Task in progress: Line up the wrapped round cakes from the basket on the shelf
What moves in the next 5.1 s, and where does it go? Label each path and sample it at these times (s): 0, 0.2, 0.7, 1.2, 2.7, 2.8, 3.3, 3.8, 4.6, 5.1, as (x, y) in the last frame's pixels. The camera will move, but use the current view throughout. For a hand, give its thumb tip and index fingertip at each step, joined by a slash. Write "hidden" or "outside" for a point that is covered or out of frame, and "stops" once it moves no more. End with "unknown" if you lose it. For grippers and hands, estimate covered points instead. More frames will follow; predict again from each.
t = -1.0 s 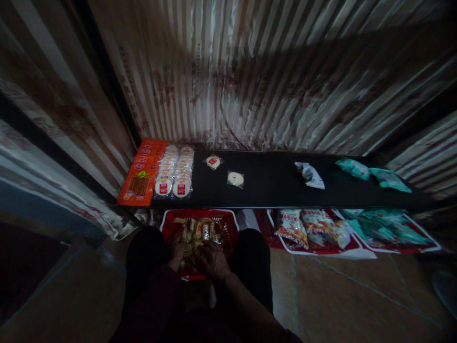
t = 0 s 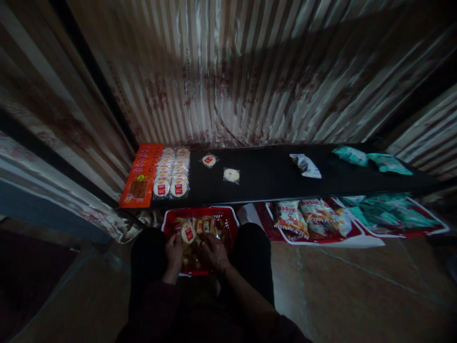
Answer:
wrapped round cake with red label: (188, 232) (196, 238) (203, 243) (201, 240) (195, 232) (195, 232) (193, 234) (196, 233) (209, 226) (206, 202)
left hand: (179, 234)/(183, 238) (187, 234)/(189, 238) (196, 234)/(196, 237) (195, 235)/(196, 238) (201, 238)/(196, 234) (203, 239)/(197, 232) (189, 237)/(196, 235) (194, 236)/(196, 234) (206, 232)/(202, 222) (200, 209)/(197, 203)
right hand: (203, 243)/(201, 236) (205, 238)/(204, 231) (209, 235)/(206, 232) (209, 235)/(207, 231) (207, 240)/(204, 234) (208, 240)/(203, 235) (210, 238)/(204, 234) (209, 237)/(203, 233) (215, 227)/(211, 226) (210, 207)/(209, 201)

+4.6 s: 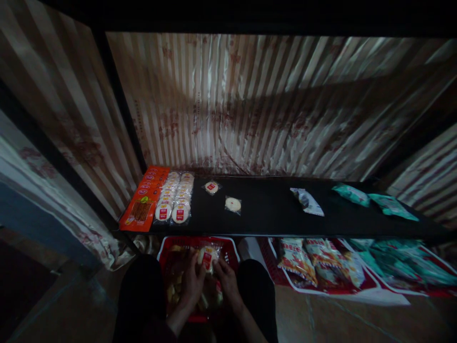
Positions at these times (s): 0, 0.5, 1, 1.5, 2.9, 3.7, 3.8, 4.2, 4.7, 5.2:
wrapped round cake with red label: (207, 259) (206, 232) (205, 218) (203, 212) (203, 189) (213, 185) (210, 185) (207, 181) (204, 179) (203, 177)
left hand: (203, 266)/(200, 255) (199, 239)/(197, 232) (196, 229)/(197, 220) (201, 228)/(197, 213) (203, 207)/(200, 196) (206, 198)/(205, 190) (205, 197)/(204, 188) (204, 194)/(202, 186) stops
right hand: (214, 262)/(210, 259) (209, 238)/(209, 231) (210, 223)/(209, 220) (209, 216)/(208, 214) (207, 190)/(205, 191) (217, 186)/(215, 188) (216, 185)/(213, 187) (212, 183)/(209, 183) (210, 180)/(208, 181) (208, 179)/(207, 181)

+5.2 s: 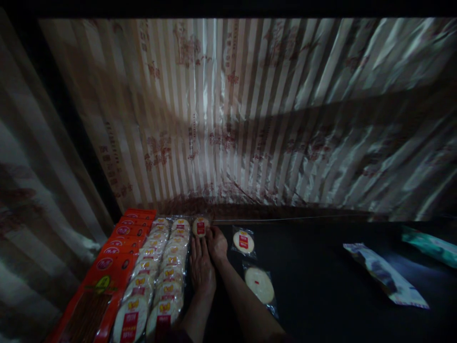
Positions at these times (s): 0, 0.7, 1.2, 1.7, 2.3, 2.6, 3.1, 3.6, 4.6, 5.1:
wrapped round cake with red label: (243, 242) (243, 242) (243, 242) (243, 242) (243, 242) (244, 242) (225, 257) (219, 296) (218, 331) (220, 337)
left hand: (203, 255)/(204, 238) (203, 256)/(203, 240) (204, 256)/(203, 241) (203, 254)/(203, 242) (214, 288)/(218, 271) (218, 295)/(218, 278) (213, 290)/(213, 270) outside/(213, 311) outside/(207, 342) outside/(206, 335)
right hand: (210, 229)/(208, 230) (209, 233)/(208, 232) (211, 235)/(207, 234) (213, 241)/(207, 240) (229, 271)/(221, 267) (238, 265)/(238, 245) (219, 280)/(219, 268) (220, 333)/(214, 321) outside/(233, 337) outside

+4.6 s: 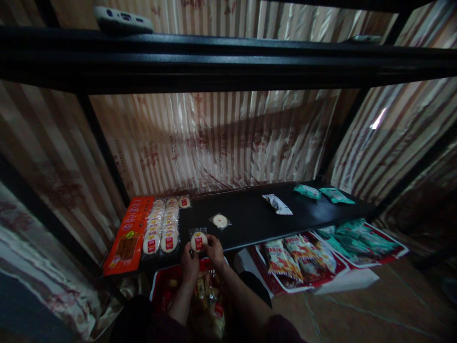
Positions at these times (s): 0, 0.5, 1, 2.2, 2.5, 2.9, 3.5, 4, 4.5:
wrapped round cake with red label: (199, 242) (199, 242) (197, 237) (192, 219) (191, 216) (190, 212) (188, 208) stops
left hand: (194, 255)/(192, 243) (194, 252)/(191, 239) (194, 246)/(192, 236) (192, 236)/(190, 223) (191, 230)/(189, 220) (190, 224)/(188, 215) stops
right hand: (204, 244)/(204, 237) (202, 240)/(206, 238) (203, 238)/(200, 235) (198, 220)/(197, 218) (196, 215)/(195, 215) (195, 212)/(194, 211) (193, 208)/(192, 207) stops

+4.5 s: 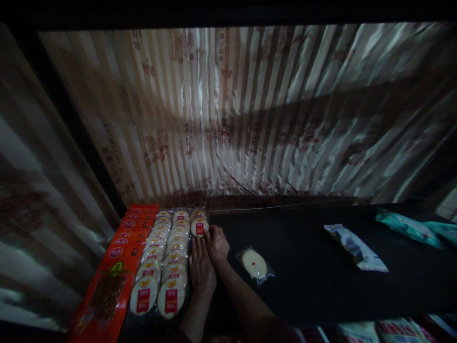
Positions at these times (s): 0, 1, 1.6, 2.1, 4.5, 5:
left hand: (202, 257)/(203, 240) (204, 257)/(205, 240) (207, 270)/(209, 253) (211, 305)/(214, 280) unknown
right hand: (207, 231)/(209, 230) (214, 238)/(210, 232) (216, 259)/(208, 254) (218, 290)/(208, 284) outside unknown

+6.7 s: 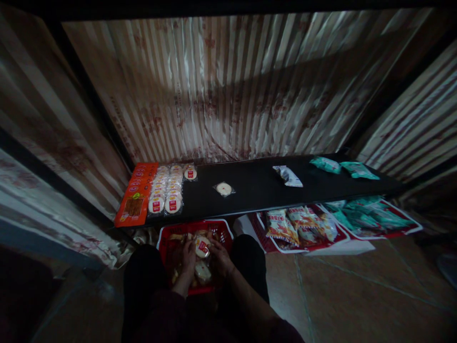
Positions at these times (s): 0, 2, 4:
left hand: (197, 239)/(197, 242) (202, 245)/(200, 245) (190, 245)/(193, 244)

